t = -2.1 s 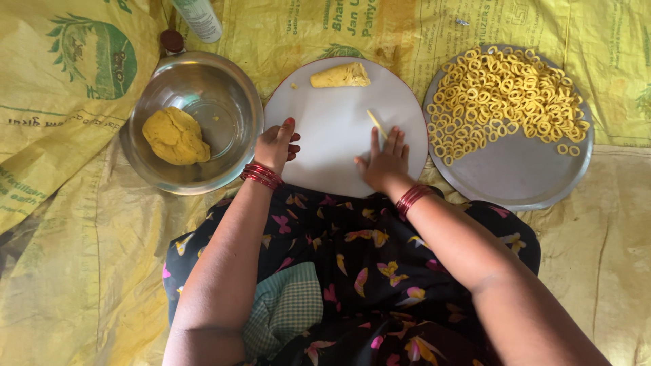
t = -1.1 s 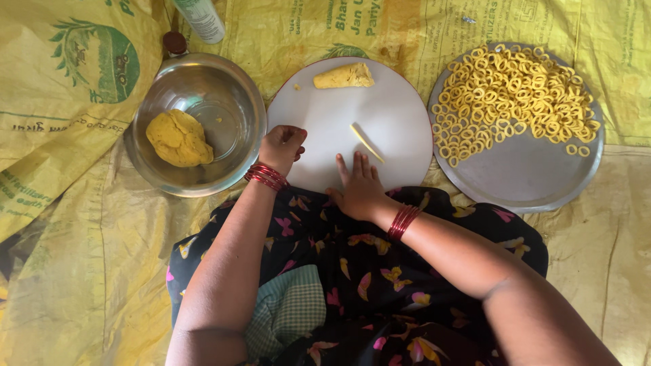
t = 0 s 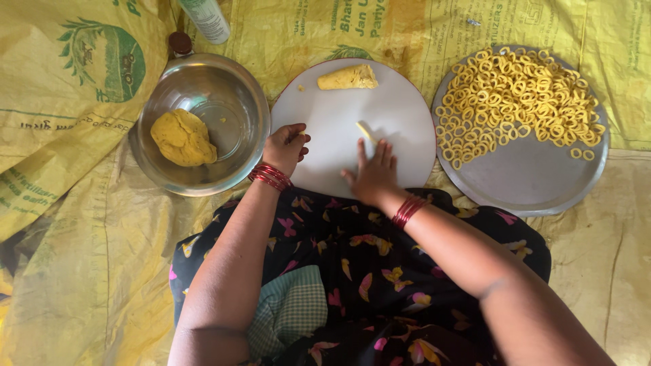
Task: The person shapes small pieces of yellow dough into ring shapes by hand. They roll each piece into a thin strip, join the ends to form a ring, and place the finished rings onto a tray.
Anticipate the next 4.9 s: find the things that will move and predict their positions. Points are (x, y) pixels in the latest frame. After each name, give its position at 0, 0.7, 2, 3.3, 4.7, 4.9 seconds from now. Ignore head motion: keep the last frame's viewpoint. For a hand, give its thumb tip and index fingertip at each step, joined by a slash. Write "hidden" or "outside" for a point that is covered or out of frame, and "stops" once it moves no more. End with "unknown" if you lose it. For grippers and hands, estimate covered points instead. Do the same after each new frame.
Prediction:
yellow dough strip / ring: (370, 136) (363, 146) (338, 161) (332, 152) stops
left hand: (302, 136)/(304, 127) (316, 165)/(311, 162) (332, 162)/(331, 153) (322, 138)/(325, 143) (328, 145)/(332, 150) (329, 146)/(332, 151)
right hand: (343, 168)/(363, 137) (361, 171)/(372, 141) (342, 160)/(337, 159) (346, 151)/(340, 150) (345, 153)/(352, 120) (349, 151)/(351, 121)

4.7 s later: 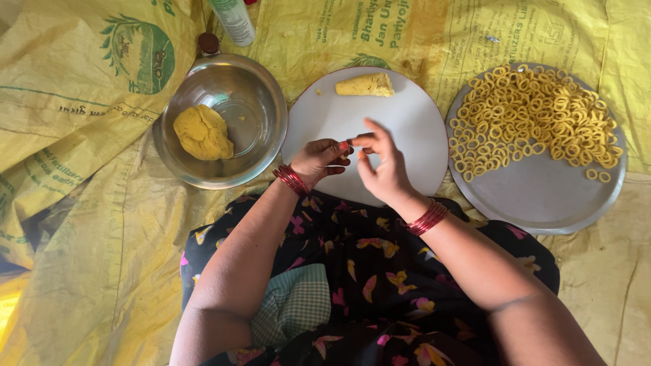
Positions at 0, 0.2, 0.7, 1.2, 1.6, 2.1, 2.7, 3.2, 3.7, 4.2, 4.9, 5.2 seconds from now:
yellow dough strip / ring: (346, 150) (347, 149) (354, 145) (354, 145) (353, 147) (353, 147) (352, 145) (497, 140) (484, 180) hidden hidden hidden
left hand: (344, 145)/(347, 150) (344, 145)/(347, 151) (341, 142)/(347, 142) (341, 143)/(349, 144) (344, 145)/(348, 148) (339, 138)/(347, 148) (347, 149)/(348, 146) (349, 150)/(349, 151) (349, 155)/(348, 152) (348, 154)/(349, 152) (343, 151)/(340, 149) (346, 170)/(339, 166)
right hand: (360, 153)/(369, 120) (364, 152)/(367, 123) (361, 149)/(365, 126) (364, 147)/(366, 126) (361, 147)/(363, 128) (367, 144)/(362, 132) (362, 148)/(360, 132) (495, 141)/(503, 126) (484, 178)/(488, 179) (479, 170)/(485, 171) (393, 121)/(395, 115) (394, 101)/(407, 85)

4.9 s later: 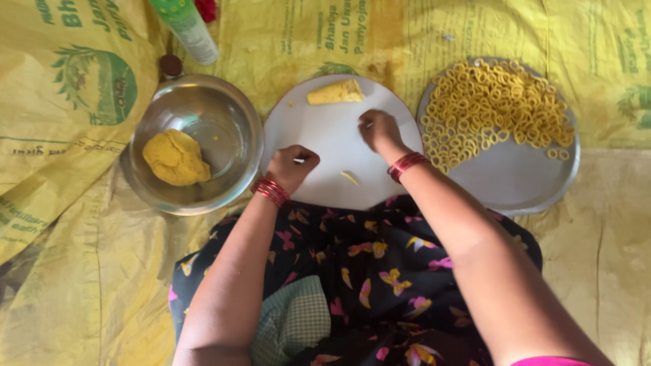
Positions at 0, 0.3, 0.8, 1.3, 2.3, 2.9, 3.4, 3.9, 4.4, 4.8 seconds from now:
yellow dough strip / ring: (350, 177) (350, 177) (350, 177) (350, 177) (350, 177) (367, 150) (367, 148) (382, 134) (376, 143) (371, 150)
left hand: (317, 160)/(314, 158) (322, 178)/(314, 175) (325, 184)/(313, 178) (325, 184)/(312, 179) (320, 188)/(309, 181) stops
right hand: (361, 125)/(363, 119) (359, 105)/(370, 89) (356, 98)/(362, 90) (373, 94)/(377, 91) (377, 154)/(381, 148) (371, 148)/(371, 149) (364, 165)/(371, 139) (360, 144)/(388, 118) (359, 141)/(386, 116) (339, 169)/(364, 142)

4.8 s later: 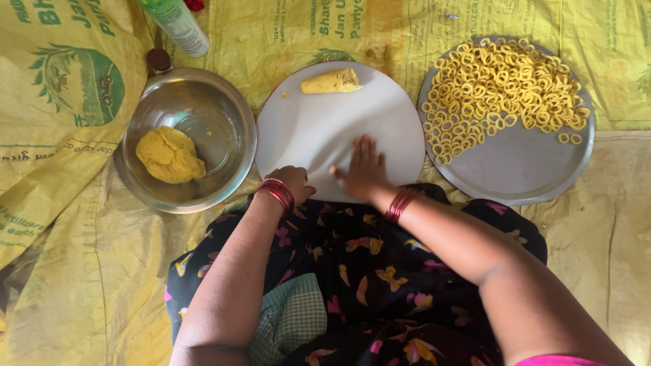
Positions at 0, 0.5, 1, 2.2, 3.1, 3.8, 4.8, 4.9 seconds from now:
yellow dough strip / ring: (364, 150) (359, 159) (359, 161) (357, 163) (351, 151) hidden (353, 155) (352, 162)
right hand: (333, 168)/(360, 138) (323, 188)/(343, 155) (318, 190)/(331, 153) (324, 200)/(338, 165) (326, 177)/(340, 145) (322, 179)/(332, 143) (320, 184)/(324, 151) (317, 201)/(321, 167)

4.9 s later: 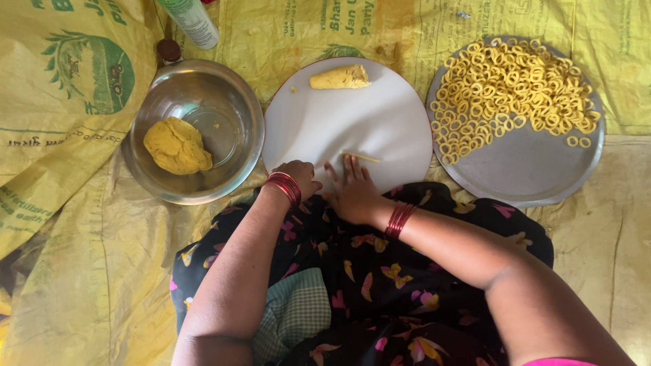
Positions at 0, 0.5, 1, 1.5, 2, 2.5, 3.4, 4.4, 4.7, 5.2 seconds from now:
left hand: (321, 186)/(309, 177) (322, 187)/(310, 177) (321, 187)/(309, 178) (321, 187)/(309, 179) (322, 187)/(310, 177) (321, 185)/(310, 177) (322, 186)/(311, 176) (323, 186)/(312, 177) (325, 177)/(314, 172) (341, 153)/(359, 170)
right hand: (324, 195)/(329, 161) (328, 201)/(334, 166) (332, 183)/(344, 148) (324, 176)/(329, 143) (324, 206)/(330, 170) (328, 182)/(334, 147) (334, 185)/(347, 151) (347, 181)/(347, 161) (345, 167)/(346, 165) (375, 140)/(367, 133)

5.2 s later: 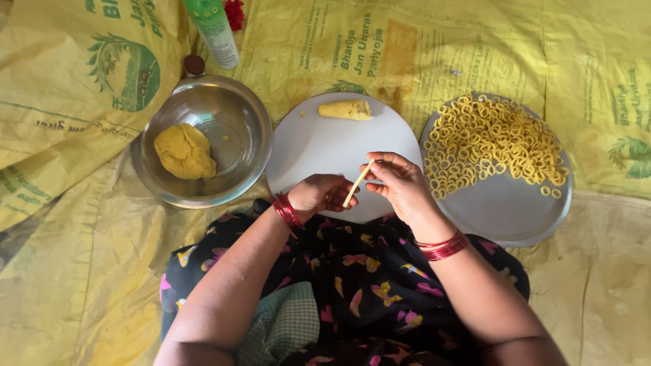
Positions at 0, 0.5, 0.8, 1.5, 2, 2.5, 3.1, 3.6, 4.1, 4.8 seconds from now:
yellow dough strip / ring: (358, 182) (356, 166) (345, 178) (356, 183) (355, 188) (357, 193) (356, 188) (356, 186) (362, 187) (359, 174)
left hand: (342, 173)/(355, 191) (341, 186)/(345, 186) (341, 183)/(344, 182) (347, 192)/(355, 187) (344, 188)/(351, 186) (343, 186)/(349, 192) (346, 190)/(350, 186) (345, 185)/(351, 183) (347, 185)/(349, 186) (341, 180)/(341, 177)
right hand: (376, 165)/(370, 157) (375, 165)/(373, 159) (353, 194)/(355, 185) (353, 192)/(350, 170) (363, 185)/(352, 169) (363, 189)/(353, 174) (365, 179)/(357, 170) (348, 195)/(353, 176) (351, 190)/(354, 180) (358, 181)/(361, 175)

